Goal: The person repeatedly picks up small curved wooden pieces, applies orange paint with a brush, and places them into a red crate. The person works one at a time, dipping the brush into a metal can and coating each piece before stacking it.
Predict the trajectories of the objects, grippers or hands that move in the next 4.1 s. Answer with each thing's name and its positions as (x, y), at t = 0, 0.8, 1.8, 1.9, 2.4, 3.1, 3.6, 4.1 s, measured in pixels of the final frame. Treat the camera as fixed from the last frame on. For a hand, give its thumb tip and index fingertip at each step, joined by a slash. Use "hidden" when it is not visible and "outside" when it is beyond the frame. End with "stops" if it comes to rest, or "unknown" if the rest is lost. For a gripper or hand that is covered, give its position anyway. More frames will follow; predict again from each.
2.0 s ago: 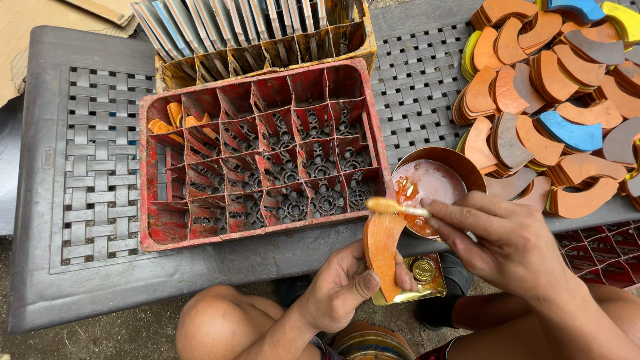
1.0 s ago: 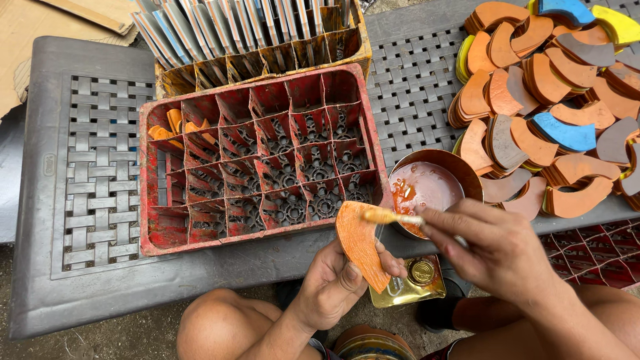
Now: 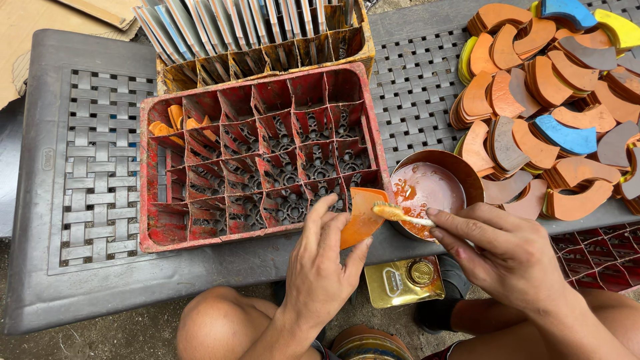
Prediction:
toothbrush used as a paint brush: (420, 221) (413, 217) (414, 207) (413, 214) (407, 226) (400, 224) (416, 199) (450, 192)
curved orange pieces held as a thin stack: (361, 217) (367, 214) (368, 218) (368, 218) (363, 217) (349, 224) (347, 224) (378, 244)
left hand: (367, 243)/(344, 215) (359, 241)/(348, 211) (369, 246)/(354, 216) (370, 245)/(353, 216) (367, 245)/(350, 215) (363, 248)/(347, 220) (364, 251)/(344, 219) (381, 278)/(372, 236)
right hand: (444, 237)/(436, 210) (438, 235)/(429, 210) (435, 230)/(430, 207) (435, 237)/(425, 211) (440, 234)/(429, 208) (426, 235)/(416, 212) (439, 208)/(437, 187) (427, 238)/(408, 206)

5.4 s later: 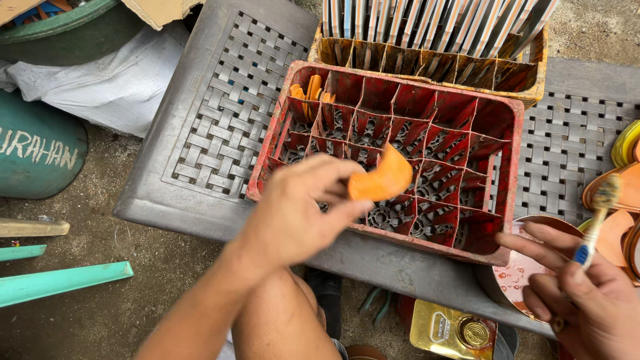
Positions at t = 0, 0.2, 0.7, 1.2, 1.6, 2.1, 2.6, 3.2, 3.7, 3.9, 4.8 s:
toothbrush used as a paint brush: (592, 232) (623, 250) (634, 278) (618, 293) (617, 293) (620, 296) outside outside (624, 292) outside (590, 295)
round metal can of orange paint: (530, 268) (530, 268) (530, 268) (530, 268) (530, 268) (530, 268) (530, 268) (530, 268) (530, 268) (530, 268) (538, 311)
curved orange pieces held as a thin stack: (385, 178) (347, 93) (349, 90) (349, 97) (349, 100) (356, 98) (365, 96) stops
left hand: (367, 203)/(367, 171) (336, 115)/(332, 87) (347, 101)/(349, 76) (347, 110)/(352, 90) (348, 97)/(351, 96) (346, 107)/(351, 104) (451, 219)/(449, 189) (483, 255)/(480, 238) (483, 272)/(481, 253) (488, 286)/(465, 275) (395, 276)/(358, 270)
right hand: (569, 261)/(535, 230) (592, 276)/(557, 244) (594, 311)/(567, 280) (583, 335)/(559, 294) (581, 333)/(559, 295) (583, 335)/(564, 299) outside outside (613, 318)/(629, 302) (621, 316)/(636, 313) (583, 331)/(592, 319)

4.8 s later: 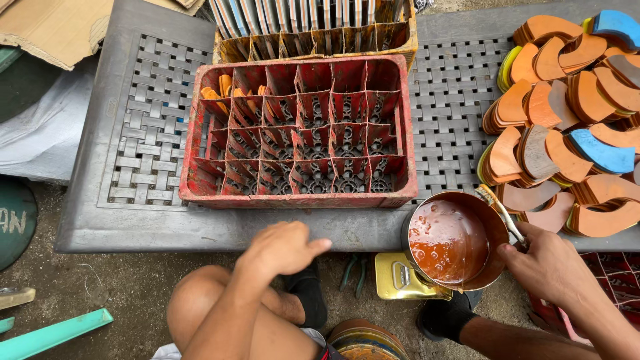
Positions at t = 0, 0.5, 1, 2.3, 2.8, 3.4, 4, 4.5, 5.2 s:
toothbrush used as a paint brush: (505, 218) (530, 161) (535, 108) (505, 130) (463, 106) (472, 122) (484, 135) (402, 110) (371, 119)
round metal can of orange paint: (455, 240) (445, 196) (357, 131) stops
curved orange pieces held as a thin stack: hidden hidden hidden (457, 178) (391, 161) (406, 156) (404, 182) (308, 149) (300, 127)
left hand: (332, 245)/(302, 250) (321, 270)/(304, 265) (338, 268)/(319, 258) (417, 239)/(405, 203) (364, 185)/(372, 162) (391, 182)/(390, 155) (400, 228)/(388, 190) (309, 195)/(300, 165) (308, 158)/(304, 142)
right hand: (505, 250)/(514, 239) (521, 205)/(521, 202) (505, 154)/(520, 158) (457, 192)/(468, 172) (430, 143)/(432, 162) (421, 159)/(425, 127) (424, 180)/(429, 142) (409, 133)/(410, 99) (409, 144)/(385, 131)

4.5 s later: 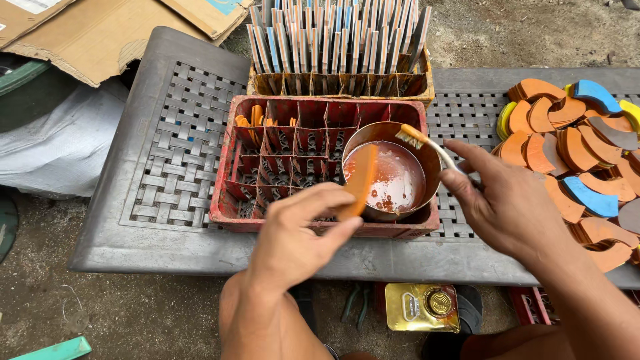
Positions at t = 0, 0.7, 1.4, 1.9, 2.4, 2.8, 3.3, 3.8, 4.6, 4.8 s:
toothbrush used as a paint brush: (440, 153) (399, 155) (395, 206) (564, 118) (395, 178) (387, 165) (408, 152) (383, 188) (390, 205) (389, 215)
curved orange pieces held as a thin stack: (361, 182) (346, 159) (337, 157) (310, 144) (336, 178) (345, 187) (352, 193) (348, 194) (356, 190) (358, 189)
left hand: (358, 224)/(352, 195) (353, 189)/(346, 172) (344, 187)/(336, 172) (320, 177)/(308, 156) (320, 202)/(327, 167) (330, 217)/(340, 173) (337, 227)/(349, 180) (335, 230)/(343, 181) (359, 224)/(327, 178) (359, 223)/(329, 182)
right hand: (446, 175)/(447, 144) (435, 182)/(410, 167) (423, 234)/(411, 210) (504, 195)/(479, 193) (416, 198)/(406, 173) (405, 190)/(396, 166) (419, 182)/(414, 157) (406, 192)/(401, 167) (416, 223)/(399, 197) (418, 227)/(400, 201)

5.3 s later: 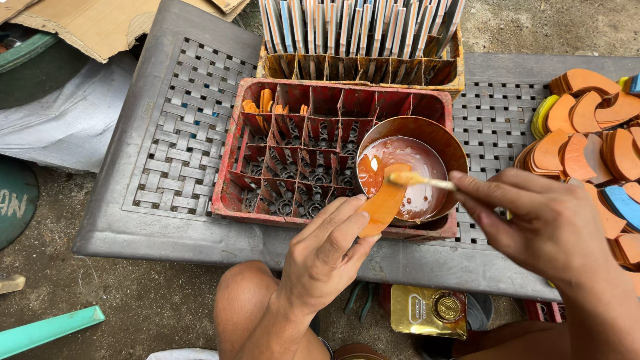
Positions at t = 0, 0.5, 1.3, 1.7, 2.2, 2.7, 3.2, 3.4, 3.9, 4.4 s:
toothbrush used as a paint brush: (436, 183) (456, 182) (418, 233) (492, 175) (466, 254) (475, 234) (407, 162) (408, 200) (420, 222) (464, 207)
curved orange pieces held as a thin stack: (385, 203) (398, 208) (389, 202) (403, 221) (415, 240) (400, 212) (307, 179) (296, 173) (301, 176) (315, 180)
left hand: (377, 237)/(361, 211) (382, 244)/(374, 214) (383, 241)/(361, 212) (378, 252)/(385, 214) (388, 267)/(403, 175) (406, 242)/(416, 205) (313, 197)/(325, 175) (304, 191)/(315, 166) (309, 193)/(321, 170) (318, 194)/(335, 178)
right hand: (467, 209)/(457, 182) (481, 203)/(474, 175) (457, 234)/(444, 208) (470, 224)/(486, 172) (456, 273)/(467, 248) (419, 262)/(452, 242) (440, 180)/(421, 160) (435, 203)/(411, 191) (445, 251)/(438, 228) (520, 210)/(500, 205)

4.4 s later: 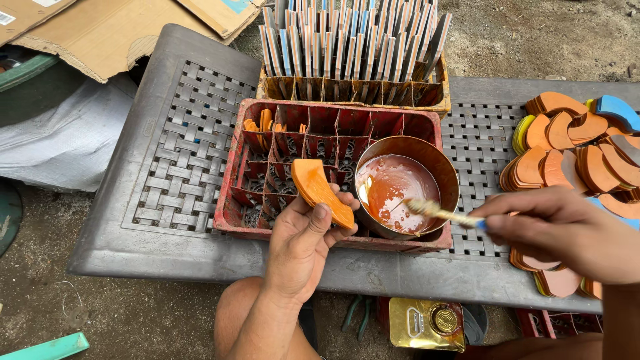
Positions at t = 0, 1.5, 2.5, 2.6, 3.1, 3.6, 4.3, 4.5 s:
toothbrush used as a paint brush: (456, 217) (426, 220) (467, 204) (445, 218) (444, 202) (432, 242) (428, 223) (436, 219)
curved orange pieces held as a thin stack: (319, 192) (384, 244) (387, 223) (384, 221) (384, 216) (387, 221) (392, 226) (391, 228)
left hand: (323, 205)/(338, 191) (376, 266)/(407, 249) (395, 246)/(378, 217) (387, 241)/(370, 212) (379, 239)/(366, 209) (383, 243)/(370, 212) (383, 246)/(375, 218) (383, 248)/(376, 218)
right hand: (508, 220)/(489, 215) (452, 232)/(445, 208) (484, 221)/(487, 197) (469, 232)/(469, 209) (460, 229)/(458, 207) (463, 243)/(456, 220) (453, 233)/(451, 214) (454, 233)/(451, 213)

